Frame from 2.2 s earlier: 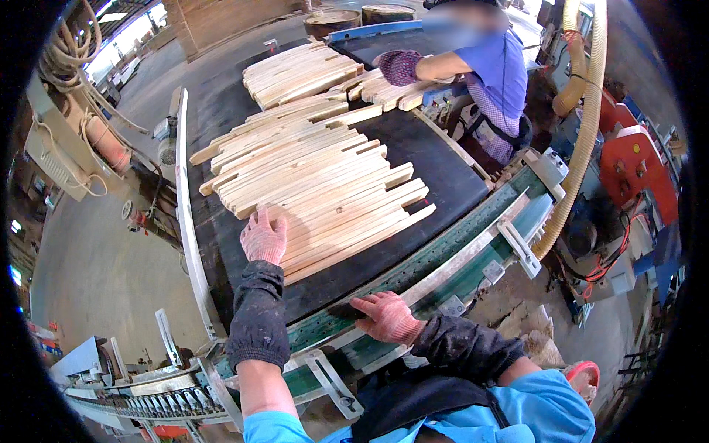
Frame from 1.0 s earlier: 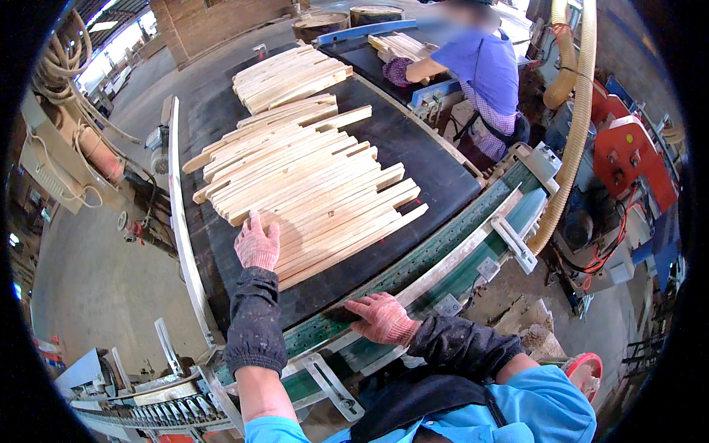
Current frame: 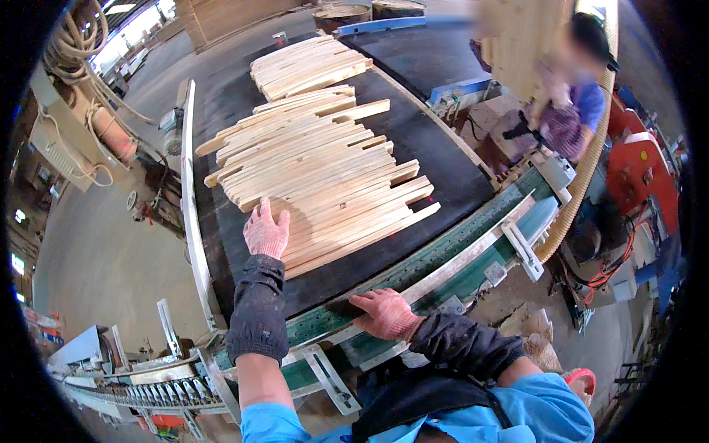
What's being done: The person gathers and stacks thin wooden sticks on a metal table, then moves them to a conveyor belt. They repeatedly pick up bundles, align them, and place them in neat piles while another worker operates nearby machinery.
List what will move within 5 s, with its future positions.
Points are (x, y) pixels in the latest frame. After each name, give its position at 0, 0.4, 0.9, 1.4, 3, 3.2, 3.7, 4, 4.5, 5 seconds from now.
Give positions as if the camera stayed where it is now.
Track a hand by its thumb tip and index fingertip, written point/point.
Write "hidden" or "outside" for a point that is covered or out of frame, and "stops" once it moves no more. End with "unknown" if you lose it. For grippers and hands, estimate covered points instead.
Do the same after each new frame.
curved wooden stick: (364, 244) (364, 244) (364, 244) (364, 244) (189, 172) (204, 182) (222, 179) (245, 170) (232, 230) (264, 221)
large batch of wooden sticks: (317, 175) (317, 175) (317, 175) (317, 175) (317, 175) (317, 175) (314, 174) (319, 176) (326, 173) (336, 175)
left hand: (285, 213)/(264, 199) (230, 198)/(218, 191) (206, 161)/(192, 162) (213, 176)/(208, 176) (190, 188)/(186, 188) (199, 194)/(197, 192) (226, 190)/(223, 182) (248, 181)/(243, 176) (237, 254)/(231, 244) (273, 238)/(263, 230)
right hand: (357, 322)/(353, 298) (379, 299)/(375, 274) (455, 263)/(456, 250) (447, 261)/(447, 249) (441, 260)/(444, 247) (439, 259)/(441, 248) (393, 251)/(395, 246) (395, 239)/(397, 235) (387, 240)/(391, 239) (404, 221)/(403, 226)

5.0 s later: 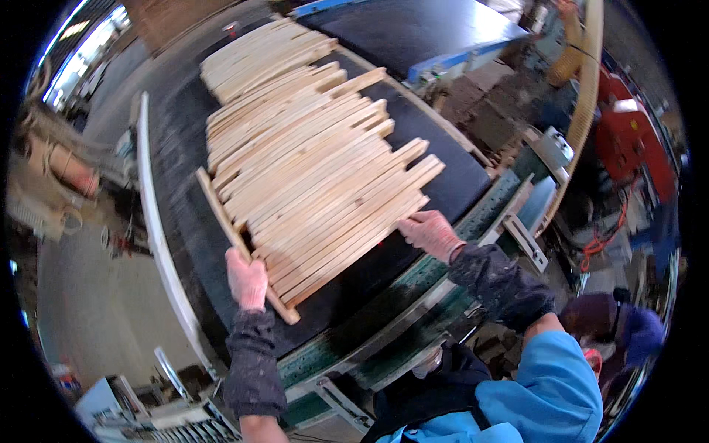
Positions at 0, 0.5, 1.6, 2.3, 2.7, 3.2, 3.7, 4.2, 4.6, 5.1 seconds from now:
curved wooden stick: (240, 246) (227, 231) (167, 162) (278, 221) (426, 197) (498, 193) (504, 177) (570, 126) (567, 127) (513, 76)
large batch of wooden sticks: (312, 179) (300, 180) (302, 166) stops
left hand: (254, 260)/(241, 253) (235, 242)/(226, 237) (157, 178)/(157, 172) (347, 276)/(316, 233) (417, 252)/(407, 238) (350, 234)/(360, 238) (462, 222)/(453, 218) (555, 179)/(546, 172) (558, 146)/(550, 134) (550, 148)/(545, 141)
right hand: (398, 224)/(396, 228) (398, 227)/(397, 225) (400, 233)/(400, 233) (408, 305)/(391, 268) (481, 272)/(471, 266) (526, 258)/(517, 249) (545, 237)/(535, 229) (587, 192)/(583, 185) (583, 170)/(580, 166) (545, 117)/(540, 114)

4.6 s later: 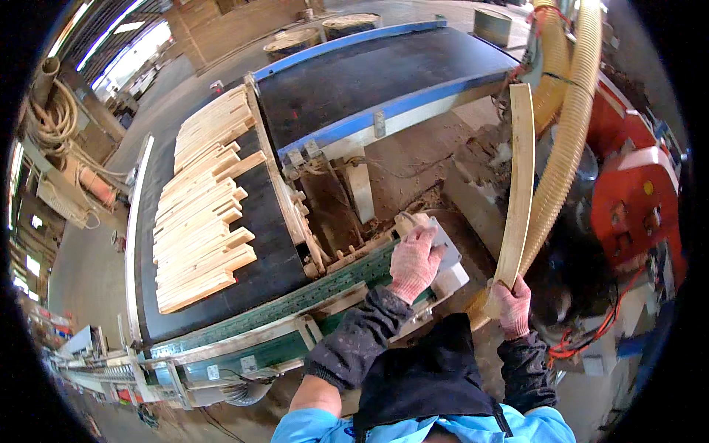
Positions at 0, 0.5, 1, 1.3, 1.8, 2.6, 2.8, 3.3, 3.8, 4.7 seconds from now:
curved wooden stick: (518, 205) (451, 129) (489, 108) (444, 98) (370, 107) (270, 105) (262, 112) (258, 111) (257, 111) (246, 122)
left hand: (441, 247)/(432, 229) (428, 249)/(421, 239) (425, 253)/(418, 240) (426, 256)/(417, 245) (417, 252)/(411, 251) (420, 296)/(413, 303) (407, 301)/(403, 309) (371, 303)/(373, 310) (337, 276)/(338, 285) (312, 242)/(310, 250)
right hand: (494, 283)/(496, 274) (459, 197)/(456, 192) (480, 165)/(479, 161) (447, 143)/(444, 138) (387, 125)/(380, 122) (270, 118)/(274, 119) (264, 124)/(267, 125) (260, 123)/(262, 123) (260, 122)/(262, 122) (252, 136)/(253, 134)

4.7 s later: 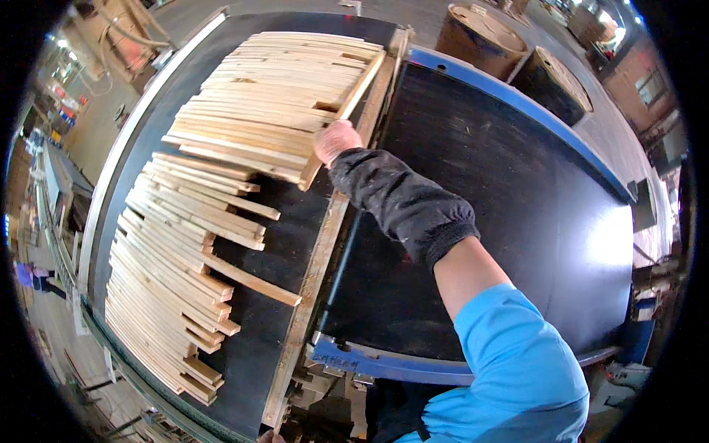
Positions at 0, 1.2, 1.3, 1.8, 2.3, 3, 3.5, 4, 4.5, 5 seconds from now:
curved wooden stick: (341, 116) (349, 102) (348, 103) (370, 118) (296, 157) (213, 423) (222, 436) (180, 406) (190, 416) outside
small batch of wooden sticks: (277, 102) (270, 105) (270, 105) (263, 99) stops
left hand: (278, 440)/(272, 433) (272, 272)/(266, 289) (265, 270)/(264, 289) (276, 370)/(272, 365) outside outside outside stops
right hand: (332, 150)/(336, 146) (338, 118)/(345, 117) (332, 118)/(341, 119) (357, 128)/(360, 129) (312, 196)/(307, 175) (247, 413)/(234, 402) (248, 430)/(237, 418) (190, 406)/(189, 397) (203, 415)/(204, 407) outside

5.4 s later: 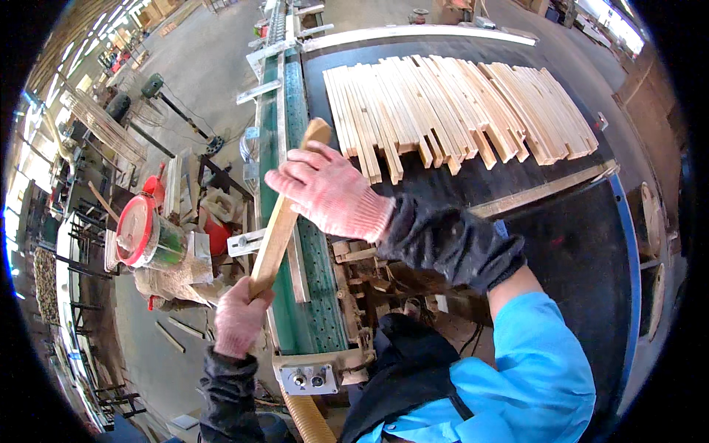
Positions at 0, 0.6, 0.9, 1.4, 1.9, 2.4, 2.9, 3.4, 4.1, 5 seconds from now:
curved wooden stick: (284, 216) (310, 172) (320, 143) (333, 141) (334, 137) (335, 128) (336, 136) stops
small metal control knob: (299, 380) (299, 380) (299, 380) (299, 380) (299, 380) (299, 380) (299, 380) (301, 379) (318, 380) (368, 388)
left hand: (267, 293)/(261, 285) (316, 190)/(316, 188) (325, 161)/(322, 160) (342, 157)/(327, 143) (350, 184)/(331, 167) (362, 172)/(343, 164) (248, 344)/(241, 324) (318, 378)/(307, 378) (308, 371)/(299, 376) (284, 378)/(264, 367)
right hand: (296, 208)/(276, 185) (364, 290)/(357, 269) (384, 300)/(377, 280) (392, 306)/(386, 288) (384, 318)/(378, 300) (383, 325)/(377, 308) (378, 312)/(369, 295) (377, 320)/(370, 306) (385, 325)/(379, 312) (410, 312)/(409, 309)

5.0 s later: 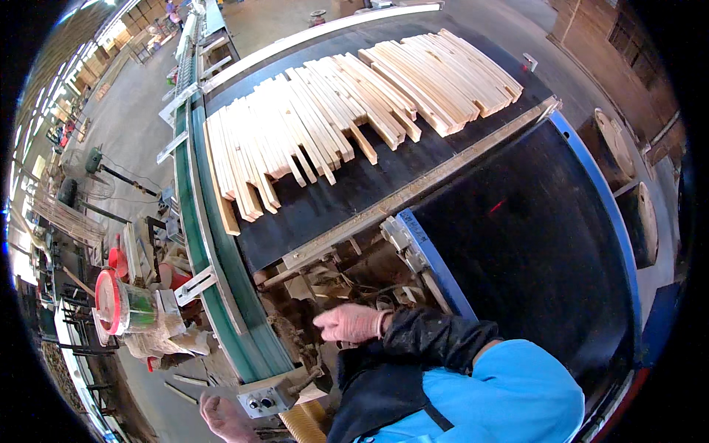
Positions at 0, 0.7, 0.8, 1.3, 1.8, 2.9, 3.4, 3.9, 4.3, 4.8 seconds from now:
small metal control knob: (254, 404) (254, 404) (254, 404) (254, 404) (254, 404) (254, 404) (254, 404) (254, 404) (254, 404) (287, 420)
left hand: (232, 406)/(213, 398) (258, 378)/(243, 366) (262, 378)/(247, 365) (278, 374)/(266, 365) (290, 365)/(280, 354) (235, 392)/(226, 382) (234, 396)/(230, 387) (208, 349)/(207, 339) (230, 365)/(232, 353) (288, 396)/(295, 395)
right hand: (323, 331)/(326, 327) (340, 160)/(323, 143) (340, 158)/(323, 144) (335, 158)/(321, 143) (322, 132)/(318, 110) (337, 150)/(337, 129) (326, 210)/(331, 180) (305, 234)/(316, 201) (283, 332)/(297, 299) (350, 397)/(371, 378)

